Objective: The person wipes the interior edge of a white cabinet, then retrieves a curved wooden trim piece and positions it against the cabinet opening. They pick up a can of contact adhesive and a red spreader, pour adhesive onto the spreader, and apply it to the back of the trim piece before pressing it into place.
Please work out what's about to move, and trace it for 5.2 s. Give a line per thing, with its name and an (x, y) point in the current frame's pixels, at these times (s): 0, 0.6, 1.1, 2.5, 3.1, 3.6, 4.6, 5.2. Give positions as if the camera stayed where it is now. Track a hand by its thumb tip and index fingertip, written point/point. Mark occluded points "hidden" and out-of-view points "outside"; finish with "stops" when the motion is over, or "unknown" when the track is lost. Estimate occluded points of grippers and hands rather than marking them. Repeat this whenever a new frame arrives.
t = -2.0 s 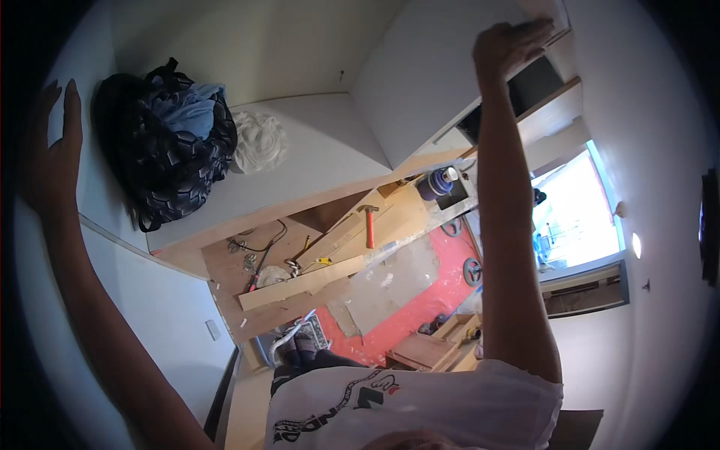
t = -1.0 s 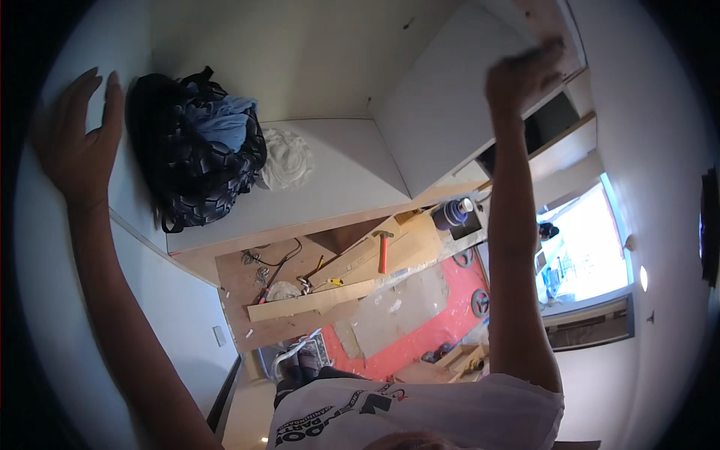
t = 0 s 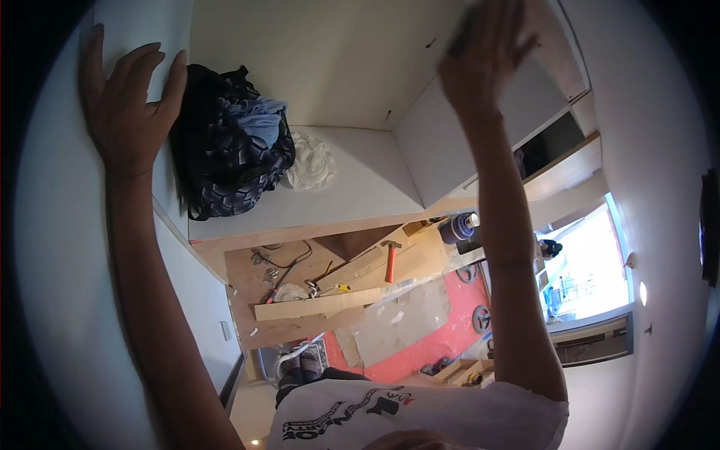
dark sandpaper piece: (461, 39) (479, 46) (455, 21) hidden hidden hidden hidden hidden
left hand: (174, 59)/(158, 52) (196, 58)/(181, 48) (204, 58)/(185, 57) (179, 54)/(167, 57) (190, 58)/(178, 58) (175, 51)/(162, 47) (571, 113)/(582, 107) (581, 84)/(581, 68)
right hand: (460, 34)/outside (468, 45)/(510, 8) (441, 21)/outside (569, 73)/(580, 77) (576, 97)/(582, 100) (558, 85)/(579, 77) (343, 376)/(346, 374) (351, 394)/(353, 395)

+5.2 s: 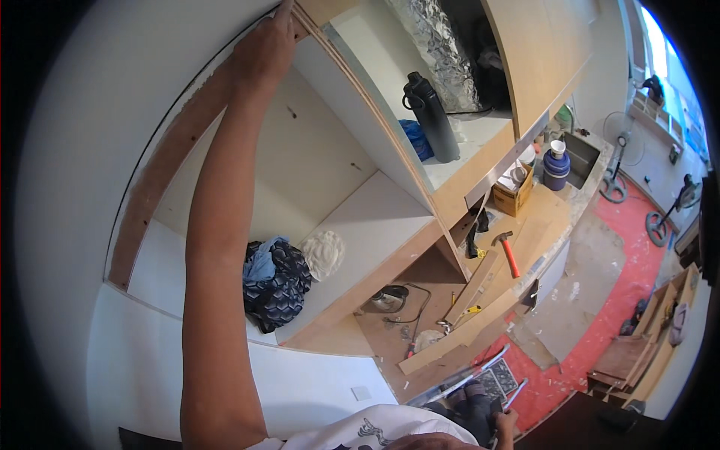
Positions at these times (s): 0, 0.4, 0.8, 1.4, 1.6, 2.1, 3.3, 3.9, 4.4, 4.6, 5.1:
dark sandpaper piece: hidden hidden hidden (510, 379) (512, 375) (507, 391) (466, 190) hidden hidden hidden hidden
left hand: (288, 17)/(280, 6) (290, 18)/(285, 6) (295, 19)/(286, 6) (300, 10)/outside (288, 31)/(283, 19) (291, 16)/(285, 8) (365, 267)/(356, 257) stops
right hand: (496, 415)/(500, 414) (496, 413)/(500, 412) (499, 417)/(501, 416) (510, 388)/(514, 385) (507, 383)/(511, 380) (502, 397)/(506, 391) (466, 203)/(457, 194) (325, 15)/(344, 14) (325, 10)/(344, 2) (325, 2)/(341, 0) (317, 6)/(334, 5)

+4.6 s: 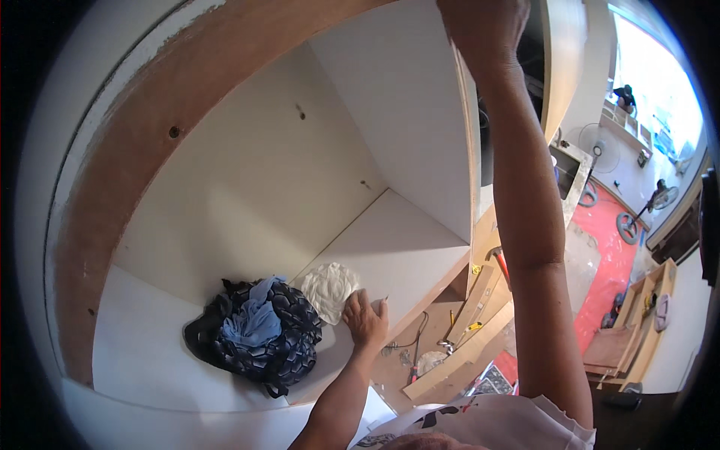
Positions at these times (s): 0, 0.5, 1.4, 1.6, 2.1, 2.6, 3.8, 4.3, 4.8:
dark sandpaper piece: hidden hidden hidden hidden hidden hidden outside (426, 6) hidden
right hand: outside outside outside outside outside outside outside (432, 10)/outside (434, 1)/outside

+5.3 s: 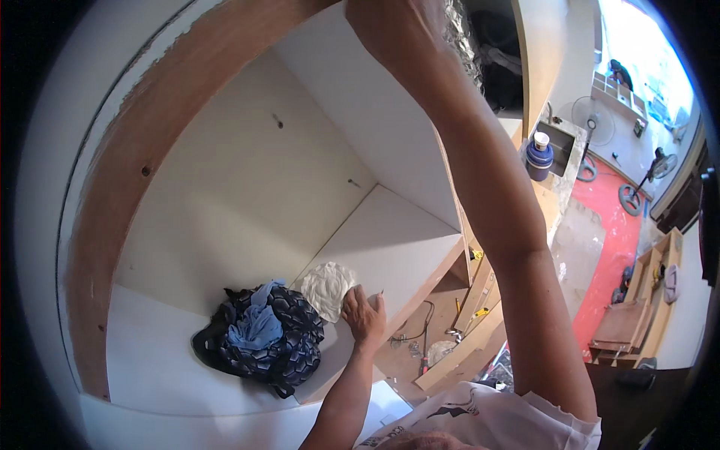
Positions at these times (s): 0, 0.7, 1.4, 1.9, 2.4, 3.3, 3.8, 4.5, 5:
right hand: outside outside outside outside outside outside outside outside (504, 347)/(501, 346)

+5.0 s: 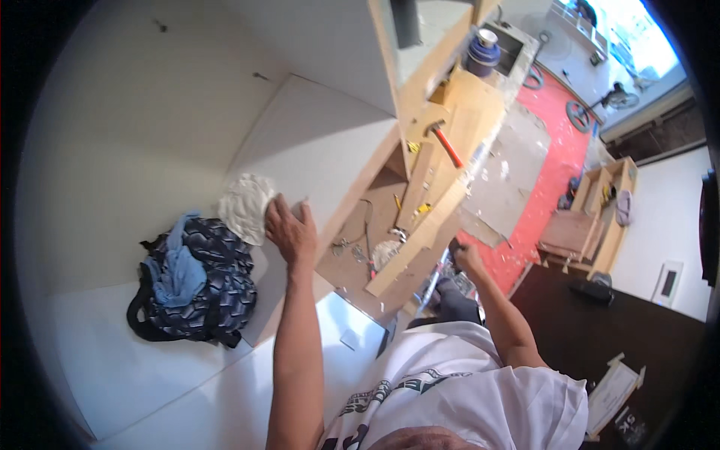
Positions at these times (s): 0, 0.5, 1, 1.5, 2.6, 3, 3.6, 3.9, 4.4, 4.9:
dark sandpaper piece: (454, 246) (459, 283) hidden hidden hidden hidden hidden hidden hidden hidden
long light wood trim strip: (429, 231) (429, 231) (429, 231) (429, 231) (420, 235) (418, 255) (483, 298) (480, 273) (106, 169) hidden
left hand: (302, 206)/(277, 198) (287, 202)/(264, 195) (271, 202)/(251, 196) (260, 202)/(242, 195) (174, 247)/(168, 239) (223, 224)/(213, 216) (389, 268)/(374, 231) (394, 331)/(369, 296) (148, 399)/(108, 406) unknown
right hand: (453, 247)/(450, 246) (453, 284)/(454, 284) (421, 287)/(424, 279) (480, 343)/(488, 342) (407, 246)/(418, 254) (409, 270)/(407, 275) (471, 282)/(462, 281) (444, 280)/(432, 273) outside unknown

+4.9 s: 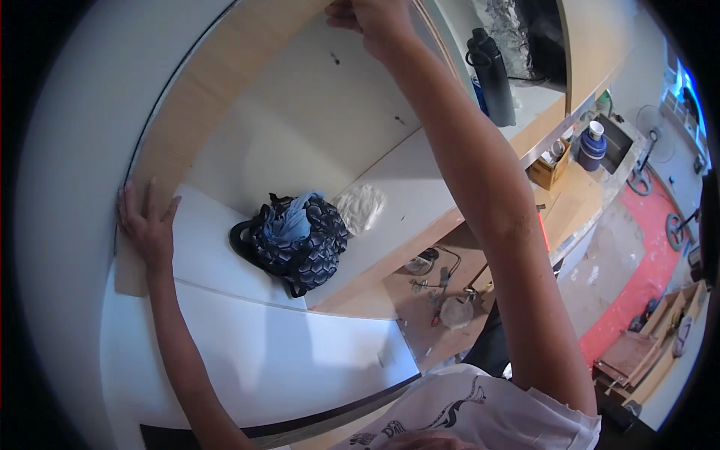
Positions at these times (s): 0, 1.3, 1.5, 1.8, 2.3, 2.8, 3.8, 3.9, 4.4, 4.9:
long light wood trim strip: (221, 73) (224, 66) (227, 55) (224, 59) (222, 63) (225, 54) (226, 55) (221, 62) (210, 105) (203, 99)
left hand: (171, 195)/(152, 176) (157, 213)/(147, 195) (158, 209)/(148, 192) (158, 212)/(148, 193) (157, 213)/(148, 194) (156, 213)/(148, 194) (160, 211)/(149, 192) (160, 212)/(149, 195) (160, 225)/(135, 213) (154, 228)/(137, 215)

